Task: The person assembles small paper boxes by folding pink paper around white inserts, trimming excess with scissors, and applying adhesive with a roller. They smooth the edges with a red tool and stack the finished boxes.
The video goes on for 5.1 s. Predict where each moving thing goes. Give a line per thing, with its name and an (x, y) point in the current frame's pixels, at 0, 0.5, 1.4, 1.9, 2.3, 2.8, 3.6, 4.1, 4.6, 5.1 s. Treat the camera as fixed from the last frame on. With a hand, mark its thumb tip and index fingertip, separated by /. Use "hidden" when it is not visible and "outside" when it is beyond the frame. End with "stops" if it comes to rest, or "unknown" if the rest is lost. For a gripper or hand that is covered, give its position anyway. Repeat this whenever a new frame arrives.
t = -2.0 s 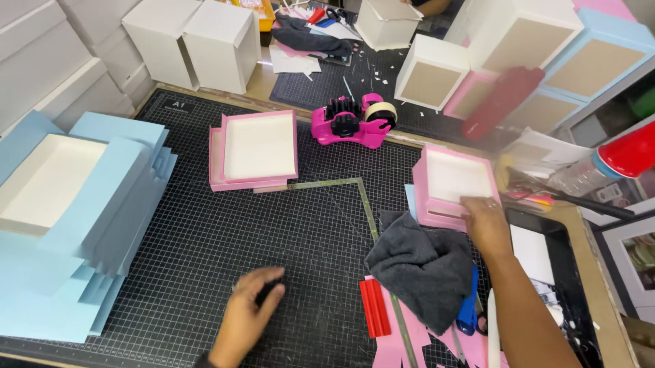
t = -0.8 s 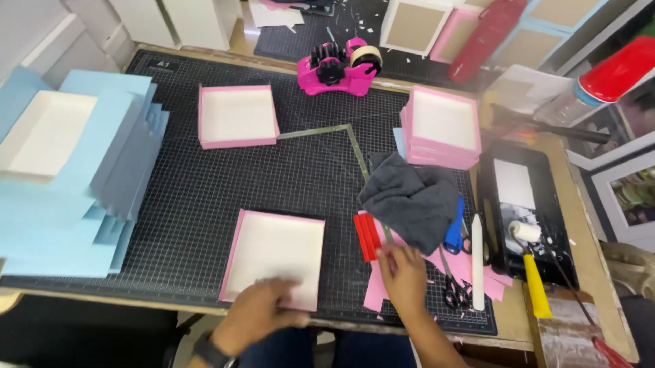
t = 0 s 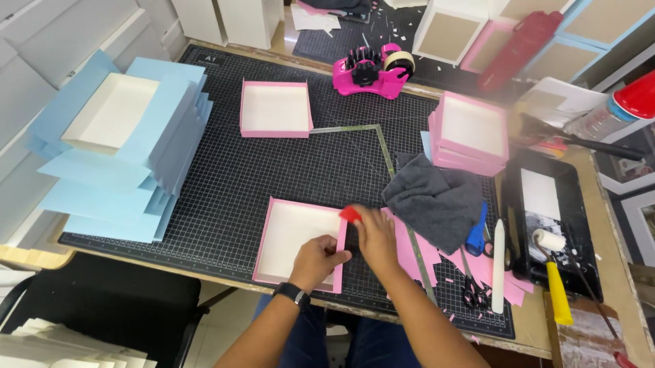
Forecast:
pink paper box with white insert: (300, 243) (299, 244) (321, 250) (310, 255) (309, 252) (311, 256) (311, 242) (286, 219) (268, 235) (266, 239)
red smoothing tool: (351, 215) (345, 264) (403, 280) (357, 234) (347, 285) (405, 287) (382, 260) stops
black-handled scissors: (472, 285) (472, 285) (472, 285) (472, 285) (472, 285) (472, 285) (474, 281) (498, 289) (376, 269) (385, 244)
left hand: (347, 257)/(341, 253) (351, 233)/(341, 248) (375, 208)/(337, 211) (353, 258)/(350, 253) (352, 229)/(350, 247) (363, 265)/(346, 254) (317, 216)/(304, 209) (317, 225)/(292, 200) (346, 271)/(333, 256) (295, 241)/(278, 227)
right hand: (355, 222)/(353, 207) (353, 273)/(348, 252) (406, 273)/(414, 253) (364, 239)/(362, 219) (362, 295)/(356, 270) (404, 289)/(410, 265) (471, 293)/(484, 292) (502, 309)/(515, 300) (346, 272)/(381, 251) (385, 262)/(405, 261)

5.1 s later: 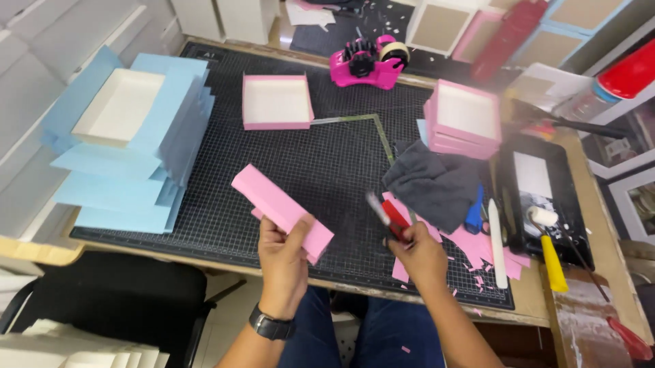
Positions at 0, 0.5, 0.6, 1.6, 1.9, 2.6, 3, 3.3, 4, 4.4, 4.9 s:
pink paper box with white insert: (281, 213) (297, 218) (297, 218) (295, 219) (295, 220) (296, 221) (297, 219) (296, 220) (298, 220) (280, 214) (312, 219)
red smoothing tool: (396, 216) (390, 212) (390, 211) (339, 226) (341, 229) (392, 205) (401, 227) (364, 220) (432, 227) (431, 234) (431, 234)
black-handled scissors: (389, 223) (376, 237) (376, 237) (376, 237) (376, 237) (376, 237) (376, 237) (376, 237) (376, 237) (374, 239) (417, 221)
left hand: (305, 221)/(288, 208) (324, 218)/(316, 221) (324, 221)/(319, 223) (325, 218)/(323, 222) (325, 218)/(322, 223) (324, 216)/(318, 222) (325, 218)/(324, 220) (324, 218)/(322, 220) (329, 221)/(325, 224) (329, 226)/(324, 230) (341, 212)/(347, 213)
right hand: (388, 243)/(408, 241) (387, 221)/(403, 209) (388, 223)/(401, 209) (357, 244)/(356, 214) (358, 244)/(355, 217) (397, 215)/(404, 189) (409, 238)/(411, 217) (380, 231)/(378, 220) (427, 236)/(436, 221) (386, 250)/(393, 241) (409, 218)/(423, 211)

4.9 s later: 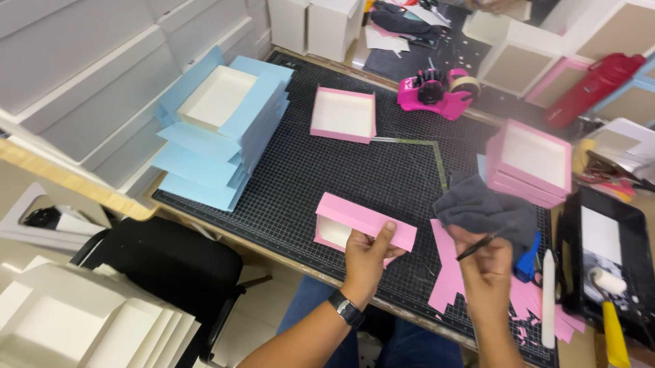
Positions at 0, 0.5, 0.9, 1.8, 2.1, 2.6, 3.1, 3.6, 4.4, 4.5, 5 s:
pink paper box with white insert: (363, 226) (367, 226) (375, 230) (404, 243) (391, 256) (418, 225) (407, 234) stops
black-handled scissors: (475, 246) (481, 237) (479, 228) (400, 313) (418, 303) (414, 298) (382, 290) (379, 283) (378, 285) (379, 285) (383, 293)
left hand: (393, 225)/(398, 227) (344, 233)/(342, 235) (336, 226)/(340, 208) (374, 260)/(379, 235) (396, 236)/(394, 213) (388, 234)/(390, 210) (364, 251)/(372, 226) (364, 253)/(372, 228) stops
right hand: (460, 245)/(476, 241) (445, 251)/(434, 240) (451, 236)/(454, 229) (399, 340)/(393, 349) (409, 322)/(395, 328) (396, 320)/(396, 326) (373, 312)/(373, 328) (370, 310)/(374, 326) (369, 311)/(371, 327) (369, 311)/(372, 329) (377, 320)/(380, 330)

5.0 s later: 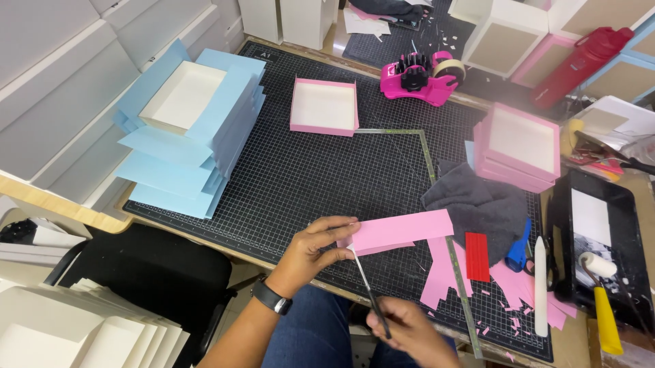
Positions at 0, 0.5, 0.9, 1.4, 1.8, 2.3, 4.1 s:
pink paper box with white insert: (397, 232) (384, 220) (390, 216) (373, 219) (362, 220) (358, 221) (371, 259)
black-handled scissors: (372, 295) (463, 218) (481, 216) (436, 275) (423, 275) (420, 276) (449, 247)
left hand: (352, 258)/(358, 228) (344, 218)/(354, 197) (401, 239)/(404, 238) (414, 219)/(412, 206) (405, 222)/(402, 211) (403, 225)/(399, 209) unknown
right hand: (370, 318)/(374, 329) (441, 235)/(439, 228) (467, 232)/(446, 230) (419, 294)/(415, 294) (410, 298)/(409, 305) (410, 298)/(406, 307) (413, 247)/(439, 229)

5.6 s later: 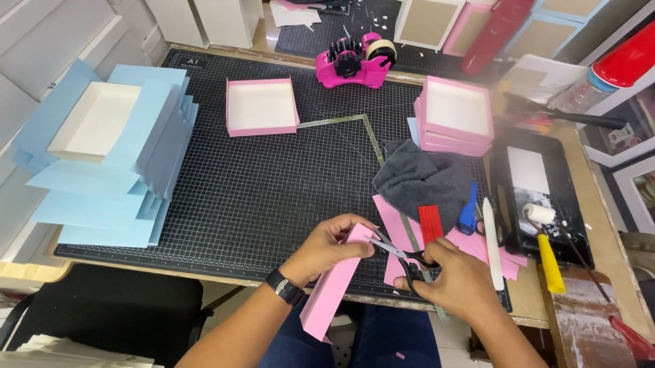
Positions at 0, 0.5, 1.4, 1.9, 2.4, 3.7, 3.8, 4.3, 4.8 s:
left hand: (373, 252)/(375, 233) (374, 253)/(376, 233) (375, 254)/(376, 235) (373, 254)/(376, 234) (374, 255)/(377, 235) (378, 261)/(383, 237) (379, 261)/(383, 238) (380, 262)/(383, 239) (364, 251)/(368, 215)

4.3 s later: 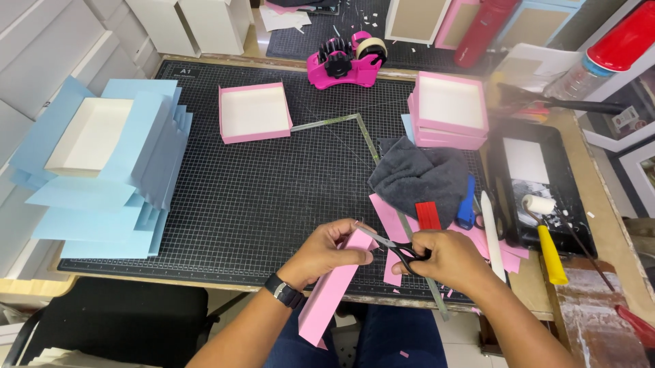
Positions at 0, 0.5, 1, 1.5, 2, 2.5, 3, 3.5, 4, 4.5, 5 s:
pink paper box with white insert: (335, 286) (327, 282) (345, 210) (337, 225) (337, 227) (339, 230) (339, 231) (336, 230) (339, 228) (326, 235) (320, 261)
black-handled scissors: (397, 247) (407, 250) (378, 313) (334, 296) (334, 296) (335, 295) (339, 298) (367, 253) (372, 252) (405, 248) (389, 253)
left hand: (375, 261)/(377, 238) (358, 252)/(361, 215) (308, 227)/(311, 203) (301, 256)/(302, 235) (301, 259)/(302, 239) (302, 261)/(303, 240) (302, 263)/(304, 241) (294, 260)/(298, 255) (304, 256)/(290, 217) (302, 226)/(288, 187) (324, 234)/(341, 223)
right hand: (399, 272)/(426, 263) (393, 270)/(429, 272) (379, 343)/(402, 323) (331, 324)/(339, 331) (331, 318)/(341, 331) (331, 317)/(343, 328) (336, 322)/(358, 323) (347, 278)/(345, 214) (363, 267)/(359, 217) (365, 252)/(392, 232) (342, 257)/(375, 236)

